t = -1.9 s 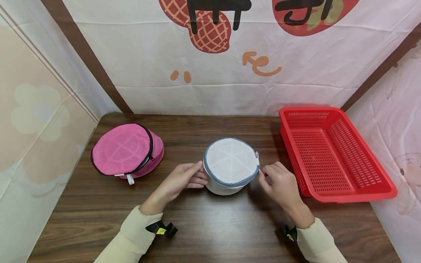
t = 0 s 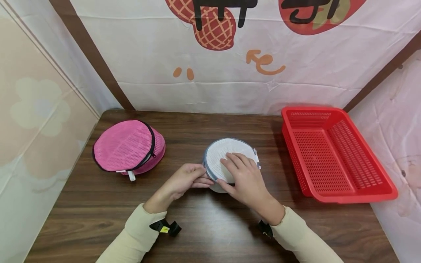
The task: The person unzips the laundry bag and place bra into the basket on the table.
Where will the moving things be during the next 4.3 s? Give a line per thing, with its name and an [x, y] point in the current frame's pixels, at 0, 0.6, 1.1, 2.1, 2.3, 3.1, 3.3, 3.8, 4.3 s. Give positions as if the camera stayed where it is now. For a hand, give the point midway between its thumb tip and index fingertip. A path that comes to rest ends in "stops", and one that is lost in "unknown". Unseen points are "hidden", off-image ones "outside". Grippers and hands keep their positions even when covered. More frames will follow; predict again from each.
white mesh laundry bag with blue trim: [229, 164] [228, 167] [227, 167] [226, 168] [225, 168] [220, 168] stops
left hand: [200, 171] [202, 174] [202, 174] [201, 174] [201, 172] [190, 170] stops
right hand: [210, 170] [213, 173] [216, 177] [219, 171] [222, 168] [244, 153] [249, 151] [256, 154] [267, 152]

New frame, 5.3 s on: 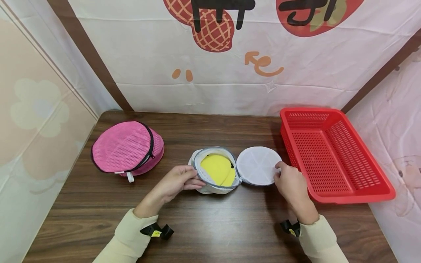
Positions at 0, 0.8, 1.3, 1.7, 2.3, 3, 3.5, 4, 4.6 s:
left hand: [192, 174] [194, 175] [194, 175] [194, 175] [193, 177] [197, 179] stops
right hand: [269, 171] [264, 178] [263, 176] [249, 172] [228, 169] [222, 168] [219, 172] [215, 173] [214, 174]

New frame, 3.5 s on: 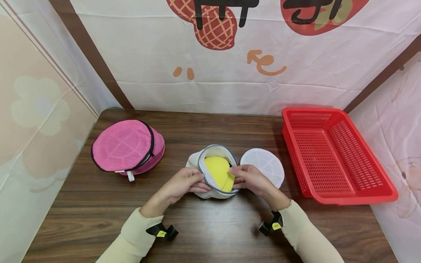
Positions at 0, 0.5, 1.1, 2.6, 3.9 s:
yellow bra with black straps: [220, 172] [221, 173] [222, 174] [227, 166] [240, 170]
right hand: [220, 172] [217, 173] [215, 173] [223, 160] [239, 160]

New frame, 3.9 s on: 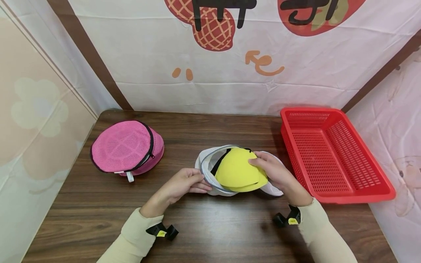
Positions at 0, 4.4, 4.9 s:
yellow bra with black straps: [239, 170] hidden [307, 144]

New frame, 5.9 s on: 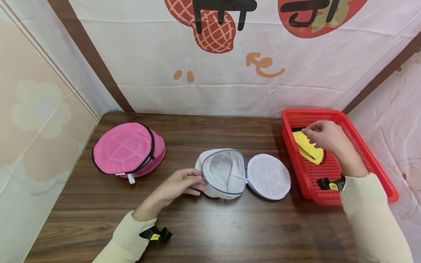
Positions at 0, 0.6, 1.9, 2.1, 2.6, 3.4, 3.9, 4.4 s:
white mesh laundry bag with blue trim: [222, 173] [222, 173] [221, 159] [222, 155] [222, 142] [225, 125] stops
left hand: [194, 178] [194, 177] [198, 166] [200, 161] [201, 147] [205, 129] [206, 128] [206, 133]
right hand: [295, 133] [258, 169] [232, 176] [232, 169] [232, 155] [234, 137] stops

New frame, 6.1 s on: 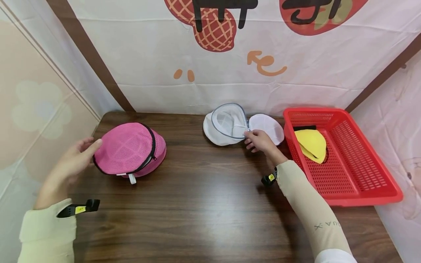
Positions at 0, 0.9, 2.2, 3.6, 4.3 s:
pink mesh laundry bag with black trim: [130, 150] [134, 150] [180, 164] [214, 175] [213, 175]
right hand: [236, 135] [236, 136] [236, 137] [239, 138] [237, 157]

